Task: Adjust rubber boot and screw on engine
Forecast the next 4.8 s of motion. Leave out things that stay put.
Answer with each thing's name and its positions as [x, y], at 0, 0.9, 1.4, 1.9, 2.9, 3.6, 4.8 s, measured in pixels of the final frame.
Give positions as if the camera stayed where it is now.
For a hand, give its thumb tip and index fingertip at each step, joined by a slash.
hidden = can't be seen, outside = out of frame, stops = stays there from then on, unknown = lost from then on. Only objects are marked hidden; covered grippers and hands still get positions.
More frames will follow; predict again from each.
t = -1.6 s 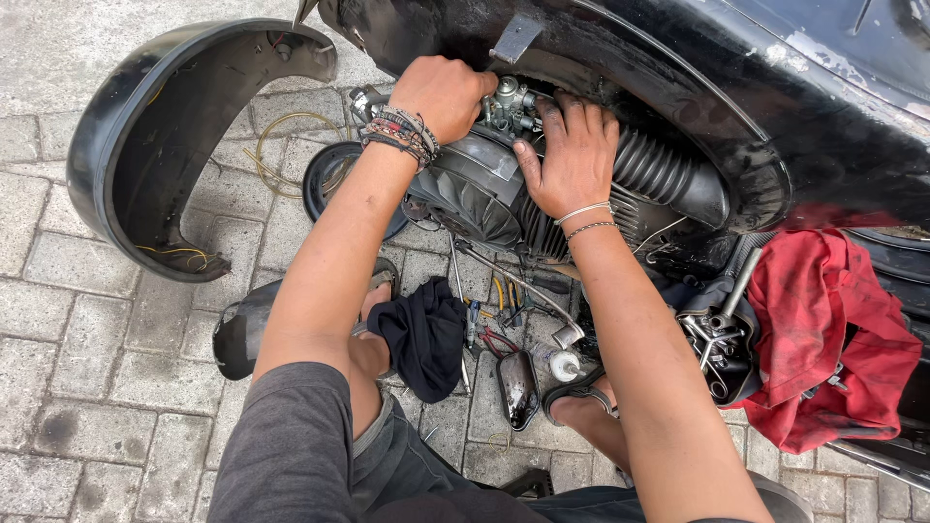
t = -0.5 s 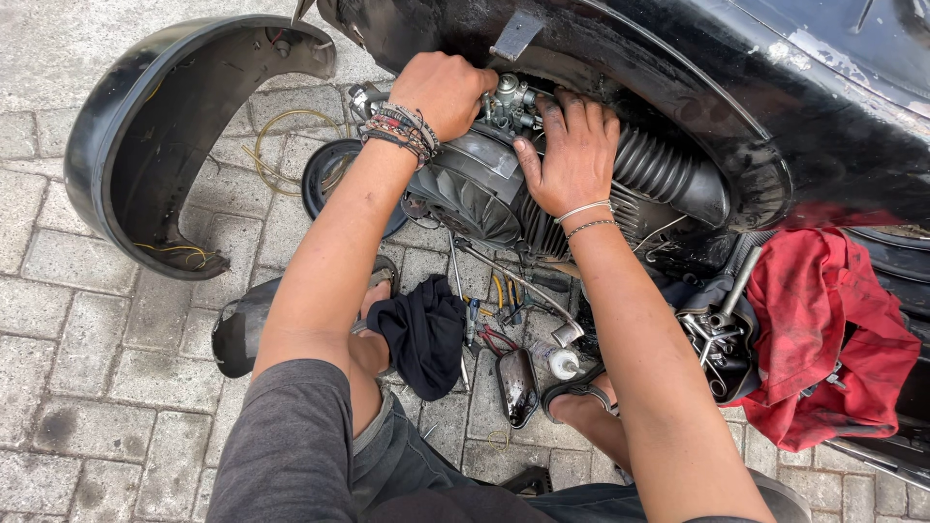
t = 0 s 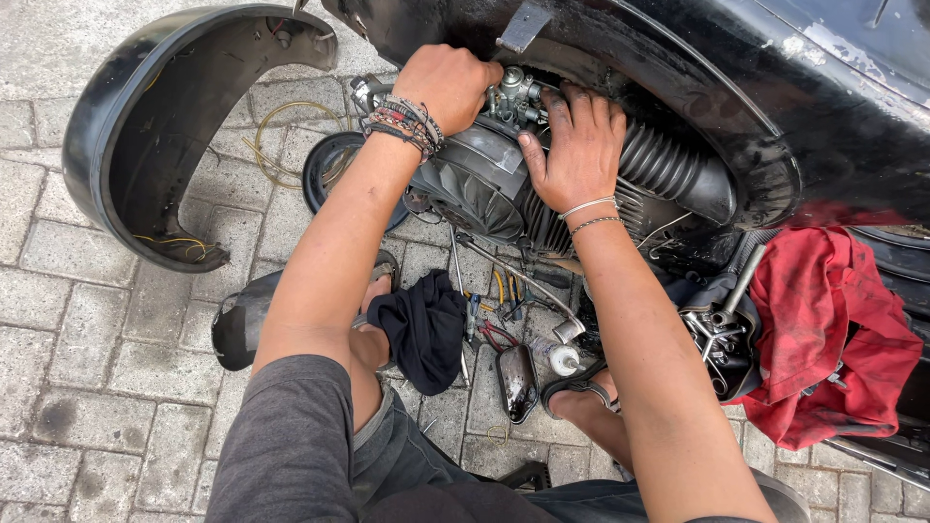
small brass screw: hidden hidden [478, 61] [492, 155] [519, 328] [602, 370] [635, 391]
dark navy cloth: [424, 330] [424, 330] [424, 330] [424, 330] [479, 392] [574, 402] [613, 390]
left hand: [479, 86]/[486, 83] [477, 86]/[487, 78] [472, 63]/[470, 50] [450, 249]/[447, 253] [508, 318]/[510, 325] [590, 358]/[593, 362] [628, 409]/[632, 398]

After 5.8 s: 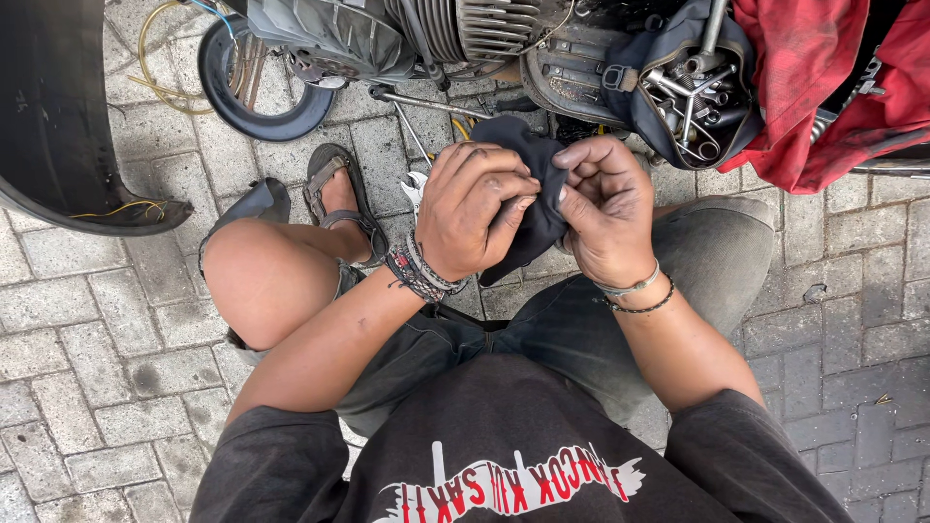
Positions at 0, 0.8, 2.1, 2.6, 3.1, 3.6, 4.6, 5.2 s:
small brass screw: hidden [533, 188] [549, 200] [556, 205] [549, 201] [543, 215] [536, 217] [527, 204]
dark navy cloth: [529, 196] [526, 202] [531, 179] [551, 225] [538, 202] [519, 192] [523, 189] [528, 191]
left hand: [530, 196]/[534, 182] [529, 190]/[532, 183] [540, 206]/[548, 201] [540, 208]/[548, 205] [534, 200]/[541, 193] [530, 210]/[528, 207] [513, 193]/[520, 217] [509, 185]/[511, 208]
right hand: [560, 182]/[568, 164] [558, 179]/[566, 167] [568, 193]/[580, 177] [578, 193]/[587, 170] [585, 197]/[569, 185] [555, 223]/[554, 210] [551, 218]/[550, 211] [575, 209]/[559, 184]

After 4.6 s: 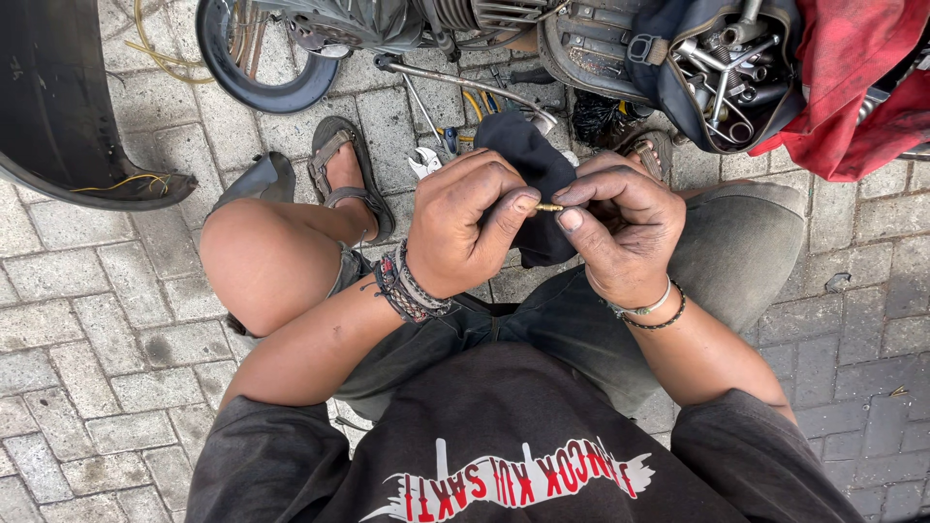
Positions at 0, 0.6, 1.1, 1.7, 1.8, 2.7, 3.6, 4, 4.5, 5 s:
small brass screw: [548, 208] [539, 195] [548, 204] [553, 201] [554, 196] [549, 195] [551, 197] [552, 176] [545, 137] [510, 119]
dark navy cloth: [535, 177] [541, 179] [538, 175] [539, 180] [549, 182] [548, 176] [534, 176] [535, 216] [541, 191] [533, 188]
left hand: [524, 183]/[531, 208] [519, 174]/[521, 198] [538, 198]/[519, 209] [551, 201]/[532, 205] [546, 196]/[527, 200] [540, 198]/[535, 192] [551, 211]/[548, 188] [548, 185]/[552, 170] [529, 136]/[541, 124] [505, 119]/[515, 106]
right hand: [565, 208]/[564, 200] [591, 199]/[575, 170] [572, 200]/[570, 165] [580, 184]/[573, 171] [597, 173]/[589, 160] [596, 185]/[586, 170] [564, 189]/[556, 179] [551, 178]/[545, 157] [588, 124]/[584, 102] [602, 123]/[599, 98]

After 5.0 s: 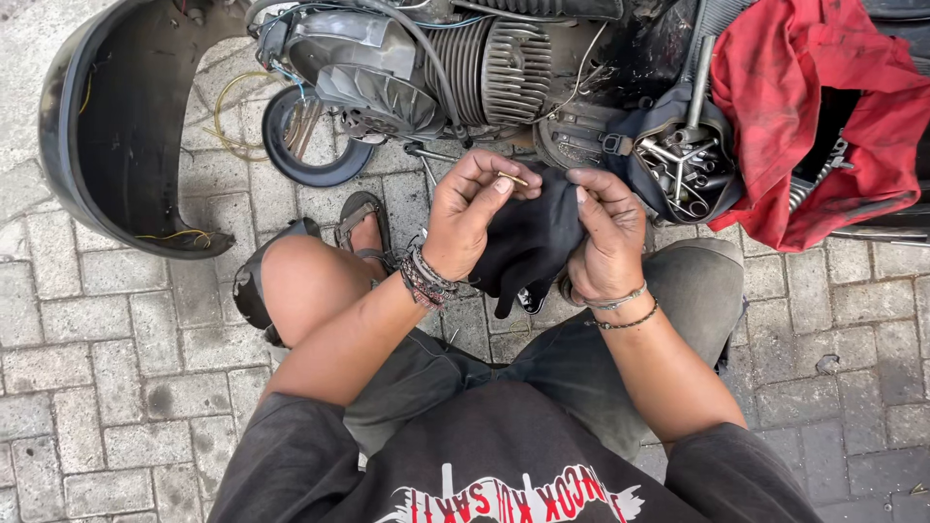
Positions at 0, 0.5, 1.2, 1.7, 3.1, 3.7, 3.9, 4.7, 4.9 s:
small brass screw: [513, 179] [535, 200] [540, 211] [519, 194] [527, 210] [533, 216] stops
dark navy cloth: [530, 237] [541, 229] [536, 251] [537, 236] [526, 230] [525, 252] [520, 249] [538, 217] [534, 200]
left hand: [509, 178]/[516, 170] [537, 207]/[542, 191] [535, 208]/[542, 202] [512, 190]/[522, 187] [518, 210]/[522, 202] [528, 215]/[528, 215] [530, 216]/[533, 207] stops
right hand: [582, 189]/[579, 172] [574, 203]/[581, 178] [581, 208]/[575, 193] [590, 205]/[587, 188] [559, 211]/[560, 199] [543, 220]/[551, 193] [547, 216]/[552, 201] [581, 201]/[593, 193] [561, 203]/[577, 196]

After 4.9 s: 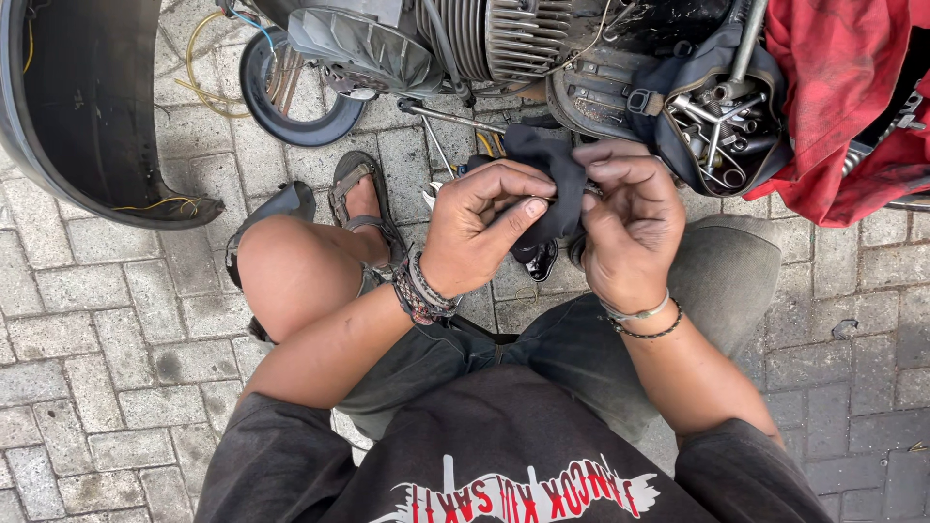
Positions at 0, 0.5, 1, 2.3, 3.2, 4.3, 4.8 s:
small brass screw: [549, 199] [531, 175] [519, 172] [549, 214] [538, 188] [516, 189] [529, 192]
dark navy cloth: [549, 182] [539, 189] [540, 204] [580, 200] [572, 217] [488, 278] [423, 199]
left hand: [538, 200]/[548, 188] [516, 176]/[525, 159] [503, 170]/[511, 154] [533, 217]/[528, 218] [523, 200]/[532, 158] [523, 214]/[517, 160] [522, 209]/[532, 173]
right hand: [582, 184]/[602, 177] [578, 180]/[553, 189] [588, 193]/[571, 188] [568, 216]/[563, 207] [558, 244]/[547, 233] [510, 306]/[511, 310] [565, 239]/[557, 218]

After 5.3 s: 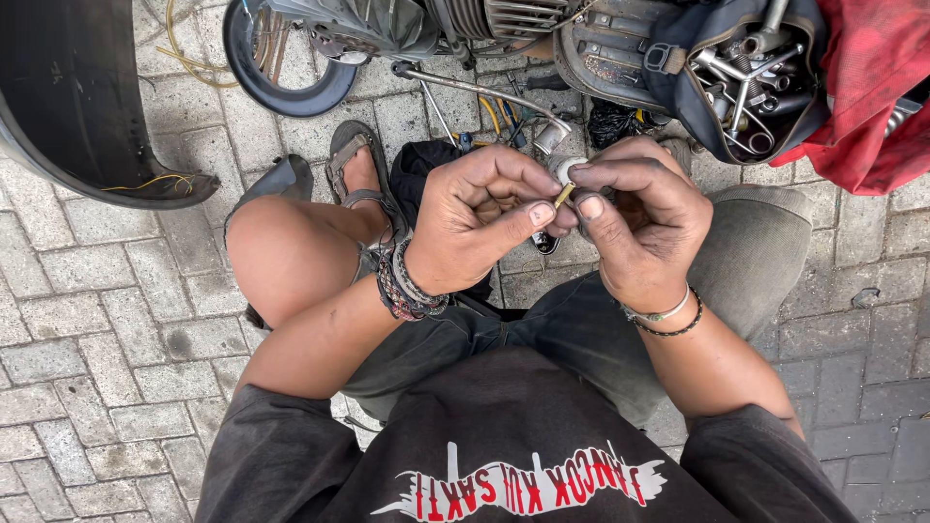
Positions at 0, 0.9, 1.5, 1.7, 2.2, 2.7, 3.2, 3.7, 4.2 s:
small brass screw: [564, 195] [564, 197] [565, 198] [565, 198] [565, 199] [563, 193] [562, 187] [580, 175] [574, 186]
left hand: [551, 211]/[558, 184] [549, 208]/[559, 193] [548, 204]/[562, 193] [547, 203]/[563, 191] [547, 208]/[551, 176] [547, 204]/[553, 176] [544, 199]/[545, 175] [531, 187]/[536, 157] [556, 202]/[554, 186]
right hand: [587, 192]/[581, 168] [592, 185]/[579, 177] [591, 186]/[585, 178] [591, 186]/[584, 174] [585, 187]/[576, 174] [586, 186]/[579, 175] [595, 179]/[576, 172] [603, 170]/[593, 162] [593, 183]/[587, 171]

